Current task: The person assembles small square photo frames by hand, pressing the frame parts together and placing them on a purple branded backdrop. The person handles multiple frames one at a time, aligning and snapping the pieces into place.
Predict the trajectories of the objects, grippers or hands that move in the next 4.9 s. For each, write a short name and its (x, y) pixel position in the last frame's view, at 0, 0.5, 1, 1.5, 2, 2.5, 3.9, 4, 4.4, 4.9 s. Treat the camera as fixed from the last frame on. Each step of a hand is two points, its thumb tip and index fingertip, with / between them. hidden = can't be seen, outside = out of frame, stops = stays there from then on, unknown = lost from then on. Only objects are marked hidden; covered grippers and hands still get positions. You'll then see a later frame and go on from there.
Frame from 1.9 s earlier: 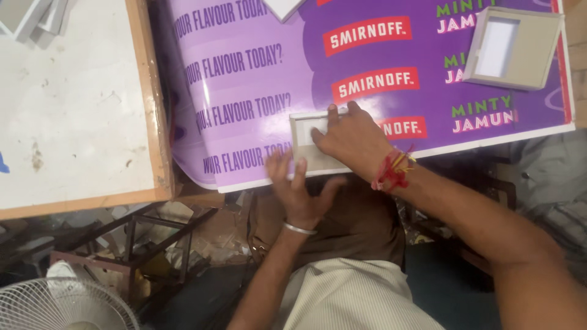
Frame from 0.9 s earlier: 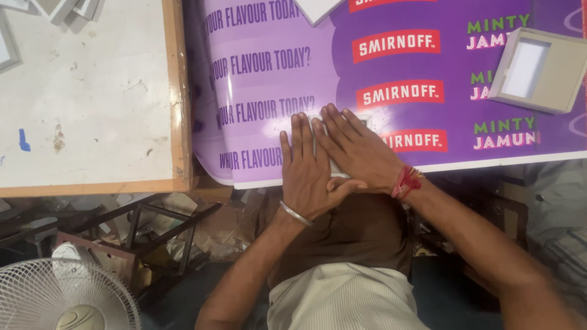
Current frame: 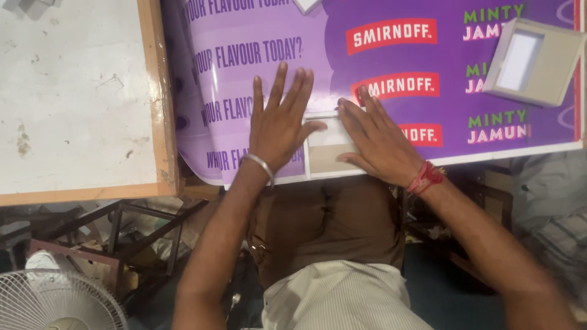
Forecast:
small square white and beige frame: (336, 145) (330, 144) (321, 153) (325, 156) (325, 159) (323, 156) outside outside hidden hidden
small square white and beige frame: (534, 62) (534, 62) (534, 62) (534, 62) (534, 62) (534, 62) (451, 77) (404, 98) (334, 150) (325, 157)
left hand: (325, 132)/(306, 79) (318, 125)/(302, 68) (335, 191)/(308, 121) (337, 190)/(305, 121) (338, 189)/(307, 122) (332, 180)/(300, 119) (358, 160)/(359, 112) (352, 145)/(344, 101) (306, 152)/(283, 122) (326, 179)/(281, 148)
right hand: (338, 157)/(343, 105) (338, 147)/(339, 105) (319, 177)/(319, 130) (361, 126)/(356, 109) (343, 117)/(337, 115) (345, 161)/(341, 123) (430, 121)/(432, 113) (404, 139)/(403, 132) (340, 189)/(369, 139) (334, 169)/(349, 120)

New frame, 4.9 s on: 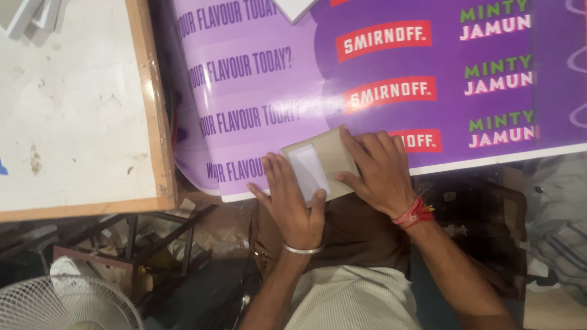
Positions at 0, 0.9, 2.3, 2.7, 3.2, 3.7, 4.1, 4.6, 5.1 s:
small square white and beige frame: (321, 166) (314, 160) (320, 146) (320, 152) (321, 155) (320, 158) (321, 163) (323, 158) (328, 161)
left hand: (324, 188)/(277, 158) (285, 180)/(272, 157) (294, 145)/(282, 141) (296, 153)/(293, 120) (296, 127)/(295, 122) (302, 164)/(297, 125) (313, 160)/(301, 128) (333, 182)/(287, 128) (324, 203)/(285, 141)
right hand: (331, 177)/(344, 126) (363, 169)/(354, 137) (346, 147)/(358, 143) (344, 147)/(344, 115) (343, 126)/(343, 119) (326, 205)/(324, 121) (319, 198)/(322, 142) (318, 188)/(342, 146) (331, 194)/(336, 141)

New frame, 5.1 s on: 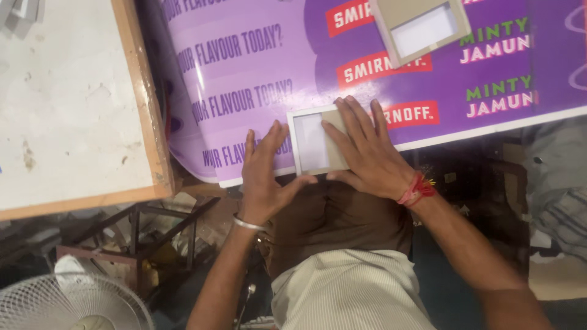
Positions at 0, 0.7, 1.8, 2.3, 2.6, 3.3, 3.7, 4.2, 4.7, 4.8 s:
small square white and beige frame: (321, 140) (321, 142) (315, 141) (325, 159) (318, 115) outside outside hidden hidden hidden
small square white and beige frame: hidden hidden hidden hidden hidden outside outside (297, 126) (302, 117) (306, 121)
left hand: (319, 183)/(275, 121) (300, 174)/(283, 132) (327, 182)/(274, 156) (352, 188)/(327, 134) (341, 145)/(341, 74) (353, 122)/(350, 89) (346, 123)/(342, 94) (263, 153)/(234, 128) (310, 152)/(281, 62) (301, 141)/(288, 60)
right hand: (326, 174)/(329, 119) (331, 164)/(322, 127) (328, 138)/(320, 127) (340, 122)/(342, 122) (392, 99)/(398, 88) outside (505, 19)/(522, 14) (311, 171)/(320, 129) (321, 150)/(302, 72) (319, 139)/(299, 79)

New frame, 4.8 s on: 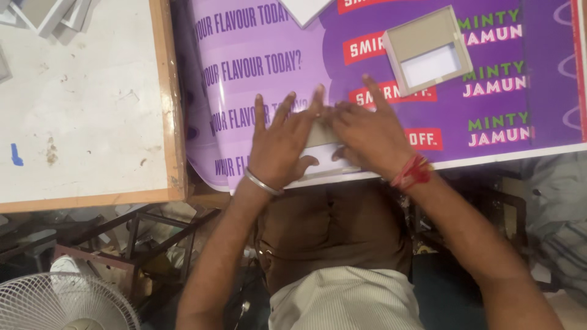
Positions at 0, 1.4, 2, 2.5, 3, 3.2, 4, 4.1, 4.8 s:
small square white and beige frame: (326, 145) (320, 169) (344, 152) (335, 154) (334, 158) stops
left hand: (318, 163)/(314, 91) (322, 182)/(290, 149) (332, 188)/(299, 150) (310, 178)/(297, 151) (340, 184)/(335, 180) (339, 184)/(325, 177) (344, 222)/(288, 162) (339, 219)/(281, 150) (328, 198)/(297, 145)
right hand: (335, 162)/(320, 108) (329, 168)/(316, 131) (343, 200)/(334, 137) (336, 186)/(327, 141) (339, 173)/(323, 147) (339, 170)/(324, 147) (347, 203)/(353, 137) (351, 212)/(347, 134) (349, 194)/(321, 131)

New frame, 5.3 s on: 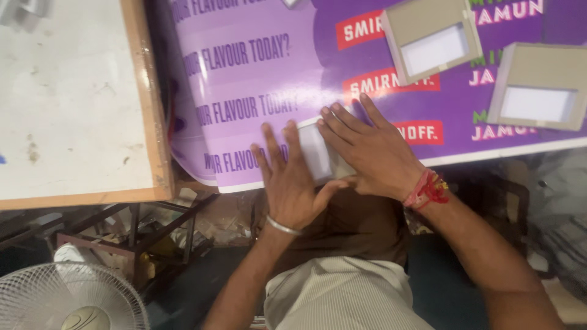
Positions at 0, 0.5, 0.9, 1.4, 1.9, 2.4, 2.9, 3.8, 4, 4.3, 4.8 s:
small square white and beige frame: (326, 149) (326, 149) (309, 128) (324, 150) (318, 152) (320, 152) (314, 154) hidden hidden hidden hidden
small square white and beige frame: (432, 39) (432, 39) (432, 39) (432, 39) (432, 39) (432, 39) (432, 39) (431, 37) (431, 29) (368, 131) (363, 153)
left hand: (347, 183)/(288, 127) (345, 165)/(286, 122) (315, 172)/(260, 153) (308, 146)/(288, 121) (322, 163)/(299, 123) (327, 160)/(269, 130) (287, 136)/(256, 108) (237, 113)/(246, 101) (242, 114)/(252, 104) (279, 114)/(273, 103) (375, 175)/(323, 119)
right hand: (343, 186)/(321, 121) (337, 175)/(319, 122) (317, 164)/(338, 112) (332, 207)/(334, 173) (338, 165)/(316, 120) (338, 175)/(322, 122) (324, 196)/(318, 131) (401, 112)/(406, 1) (428, 93)/outside (371, 170)/(366, 78) (364, 174)/(356, 115)

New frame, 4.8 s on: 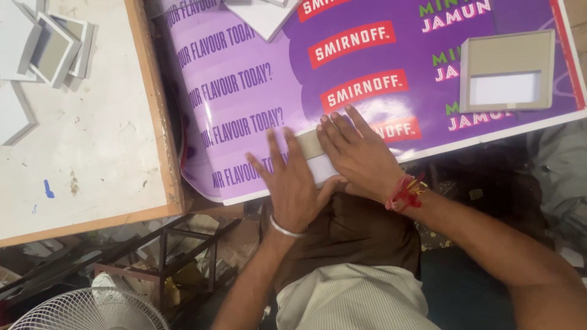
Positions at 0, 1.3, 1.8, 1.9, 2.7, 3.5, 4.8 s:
small square white and beige frame: (323, 156) (306, 153) (288, 161) (294, 164) (299, 172) (289, 157) (289, 155)
left hand: (346, 177)/(290, 132) (320, 190)/(278, 164) (286, 162)/(237, 133) (290, 162)/(243, 130) (342, 191)/(290, 154) (306, 186)/(257, 157) (277, 142)/(269, 150)
right hand: (341, 178)/(322, 125) (322, 179)/(329, 133) (338, 174)/(285, 142) (337, 164)/(279, 136) (331, 173)/(298, 146) (308, 191)/(319, 116) (302, 176)/(297, 121)

